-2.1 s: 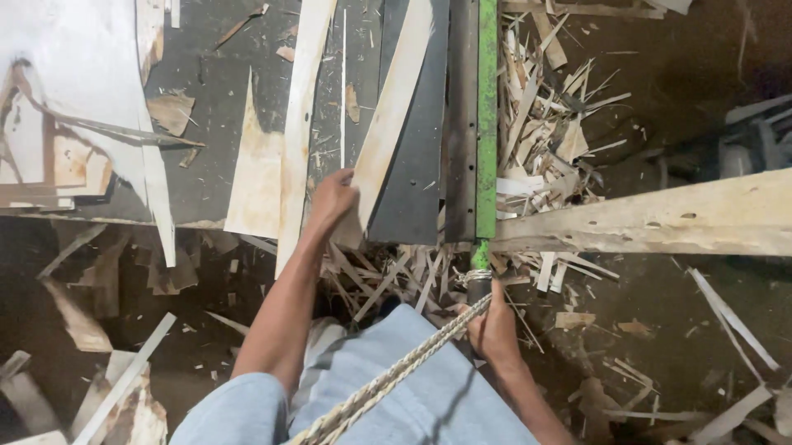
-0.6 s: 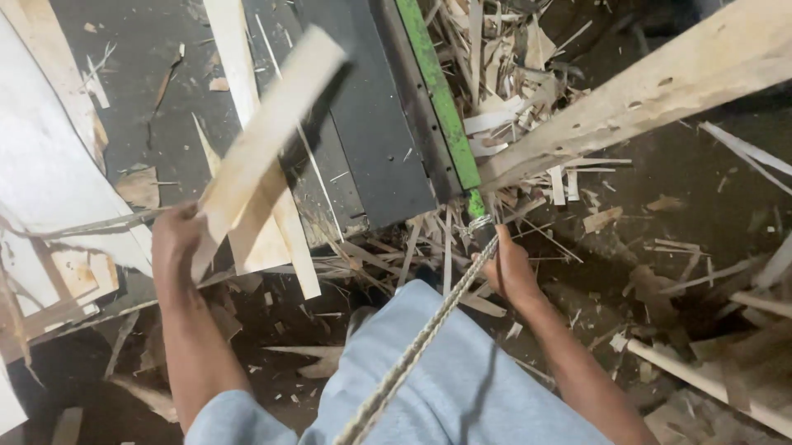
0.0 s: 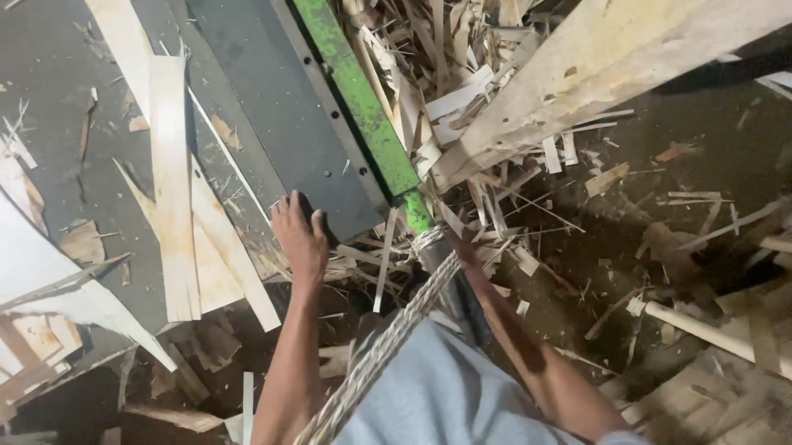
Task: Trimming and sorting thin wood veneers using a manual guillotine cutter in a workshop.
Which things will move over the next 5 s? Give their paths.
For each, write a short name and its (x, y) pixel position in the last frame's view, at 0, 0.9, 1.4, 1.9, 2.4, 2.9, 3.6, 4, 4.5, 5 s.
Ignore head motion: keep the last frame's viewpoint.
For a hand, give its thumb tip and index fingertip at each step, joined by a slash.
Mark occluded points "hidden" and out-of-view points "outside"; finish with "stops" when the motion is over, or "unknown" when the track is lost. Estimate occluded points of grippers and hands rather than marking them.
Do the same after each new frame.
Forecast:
green guillotine blade lever: (353, 87) (353, 87) (353, 87) (353, 87) (353, 87) (329, 56) (334, 82) (334, 92) (336, 87) (331, 92)
stained veneer piece: hidden hidden (393, 35) outside (270, 79) (300, 94) (303, 86) (305, 88) (309, 84) (291, 158)
left hand: (318, 213)/(293, 192) (317, 218)/(306, 199) (323, 219)/(312, 194) (320, 197)/(307, 176) (286, 175)/(296, 169) (322, 170)/(306, 158) (333, 156)/(293, 131) (332, 154)/(294, 132) (316, 150)/(295, 128) (252, 229)/(253, 206)
right hand: (453, 251)/(447, 232) (398, 150)/(403, 157) (449, 109)/(451, 101) (528, 109)/(521, 95) (439, 213)/(439, 179) (440, 311)/(454, 226) (429, 289)/(437, 232) (429, 293)/(436, 231) (422, 282)/(429, 234) (431, 290)/(436, 228)

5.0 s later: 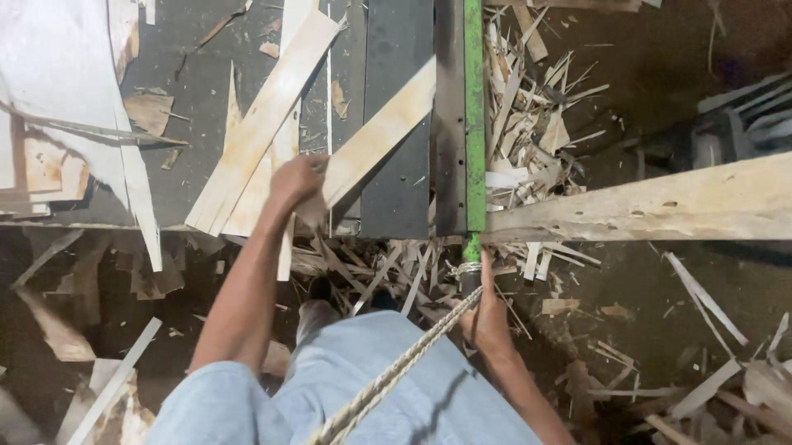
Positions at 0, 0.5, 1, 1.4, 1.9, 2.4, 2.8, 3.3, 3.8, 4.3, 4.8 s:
green guillotine blade lever: (474, 111) (478, 122) (459, 121) (477, 113) (462, 111) stops
stained veneer piece: (374, 138) (359, 131) (361, 129) (299, 116) (237, 86) stops
tapered veneer scrap: hidden hidden hidden hidden (463, 159) (463, 159) (474, 147) (445, 179) stops
left hand: (319, 173)/(330, 156) (284, 116)/(283, 111) (293, 115)/(294, 115) (259, 162)/(254, 148) (320, 216)/(309, 187) (291, 269)/(289, 245) (347, 207)/(353, 180) (361, 194)/(355, 170) (360, 191)/(350, 162) stops
right hand: (456, 300)/(490, 253) (462, 304)/(496, 253) (442, 284)/(463, 255) (453, 289)/(479, 253) (420, 260)/(412, 252) (391, 232)/(394, 233) (427, 223)/(433, 223) (415, 191)/(423, 185) (398, 191)/(399, 189) (410, 207)/(409, 205) (422, 211)/(420, 209)

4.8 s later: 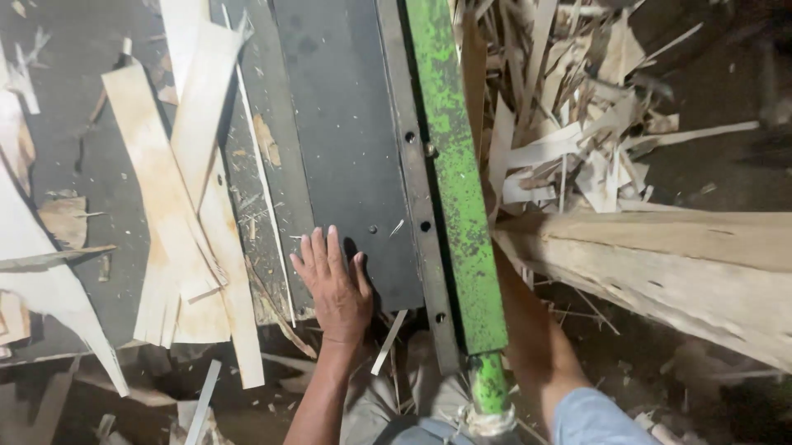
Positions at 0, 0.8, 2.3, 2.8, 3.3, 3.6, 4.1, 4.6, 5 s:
green guillotine blade lever: (455, 173) (455, 173) (535, 165) (490, 102) (517, 170) (522, 166) (507, 148) (512, 163) (510, 168)
short veneer strip: (474, 99) hidden (321, 198) (278, 207) (335, 208) (384, 160) (413, 139) (423, 138) (419, 135)
left hand: (360, 257)/(330, 229) (418, 288)/(407, 217) (254, 157)/(280, 143) (274, 204)/(280, 179) (369, 220)/(357, 183) (404, 187)/(375, 139) (415, 173)/(396, 119) (417, 165)/(399, 114) (418, 166)/(397, 115)
right hand: (474, 211)/(471, 207) (592, 313)/(560, 294) outside/(608, 402) (507, 386)/(542, 350) outside/(549, 415) outside/(548, 409) (519, 404)/(540, 368) (525, 406)/(550, 371) (527, 407)/(552, 371)

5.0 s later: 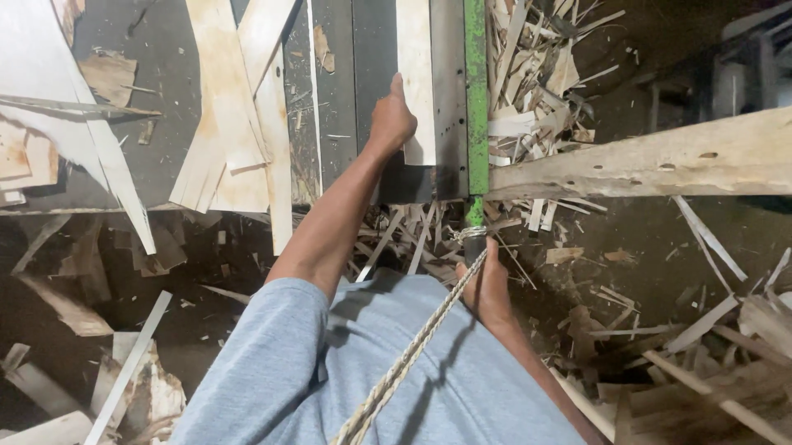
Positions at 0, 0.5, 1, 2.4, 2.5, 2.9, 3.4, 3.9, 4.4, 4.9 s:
green guillotine blade lever: (476, 87) (460, 92) (466, 68) (455, 52) stops
pale veneer strip: (257, 47) (257, 47) (257, 47) (257, 47) (257, 47) (197, 83) (153, 79) (137, 45) stops
stained veneer piece: (229, 77) (229, 77) (229, 77) (229, 77) (225, 98) (169, 108) (130, 93) stops
short veneer strip: (416, 77) (417, 87) (354, 69) (221, 100) (212, 106) (133, 109) (98, 95) (95, 103) stops
long narrow veneer strip: (273, 111) (273, 111) (273, 111) (273, 111) (273, 111) (273, 111) (262, 29) (277, 70) (266, 53) (209, 158)
left hand: (402, 111)/(394, 72) (404, 118)/(395, 78) (377, 118)/(352, 86) (233, 173)/(218, 159) (229, 174)/(226, 163) (181, 196)/(181, 174) (152, 176)/(103, 148) (240, 131)/(247, 112) (291, 69)/(291, 58) outside/(42, 42)
right hand: (461, 265)/(478, 240) (450, 265)/(465, 249) (455, 255)/(471, 242) (280, 222)/(303, 186) (250, 206)/(279, 167) (194, 214)/(206, 169) (314, 212)/(315, 179) (313, 272)/(319, 238) (368, 287)/(378, 273) (398, 275)/(411, 278)

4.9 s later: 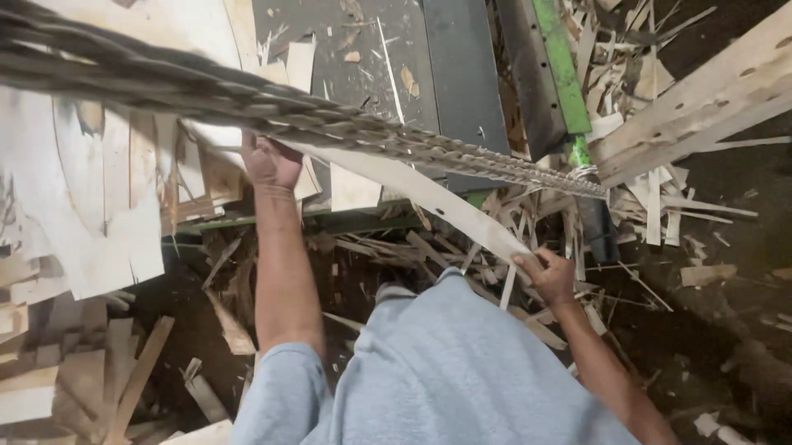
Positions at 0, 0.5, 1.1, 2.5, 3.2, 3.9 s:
green guillotine blade lever: (557, 56) (557, 56) (563, 59) (553, 52) (554, 55) (532, 91)
long narrow veneer strip: (365, 163) (293, 177) (409, 129) (410, 67) (401, 131) (379, 108)
left hand: (231, 124)/(271, 109) (210, 201)/(207, 193) (384, 156)/(384, 154) (415, 139)/(413, 129) (378, 161)/(379, 155) (364, 131)/(366, 126)
right hand: (516, 258)/(529, 265) (574, 214)/(578, 214) (573, 237)/(597, 191) (571, 230)/(588, 221) (572, 233)/(588, 216) (552, 247)/(566, 233)

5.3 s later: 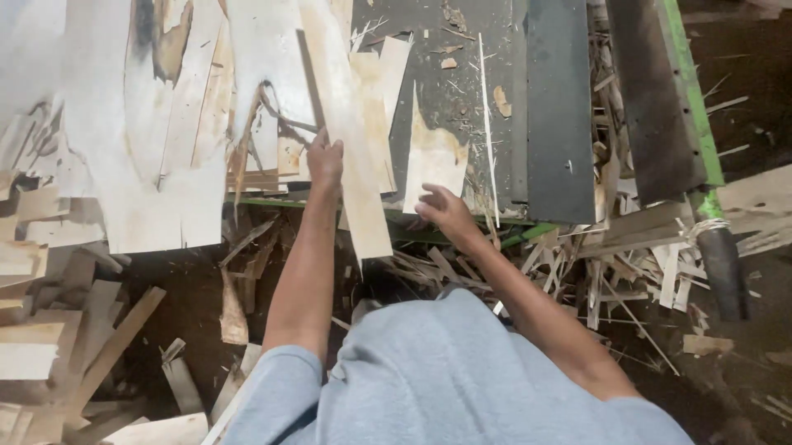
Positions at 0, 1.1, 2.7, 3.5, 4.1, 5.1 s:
long narrow veneer strip: (343, 124) (308, 134) hidden hidden hidden hidden
thin dark bark strip: (292, 122) (292, 122) (292, 122) (292, 122) (319, 111) (281, 98)
left hand: (341, 147)/(329, 131) (337, 172)/(352, 170) (180, 222)/(197, 183) unknown
right hand: (419, 206)/(424, 186) (356, 212)/(364, 177) (320, 223)/(309, 193) (366, 194)/(359, 150) (368, 142)/(393, 130) (399, 139)/(398, 137)

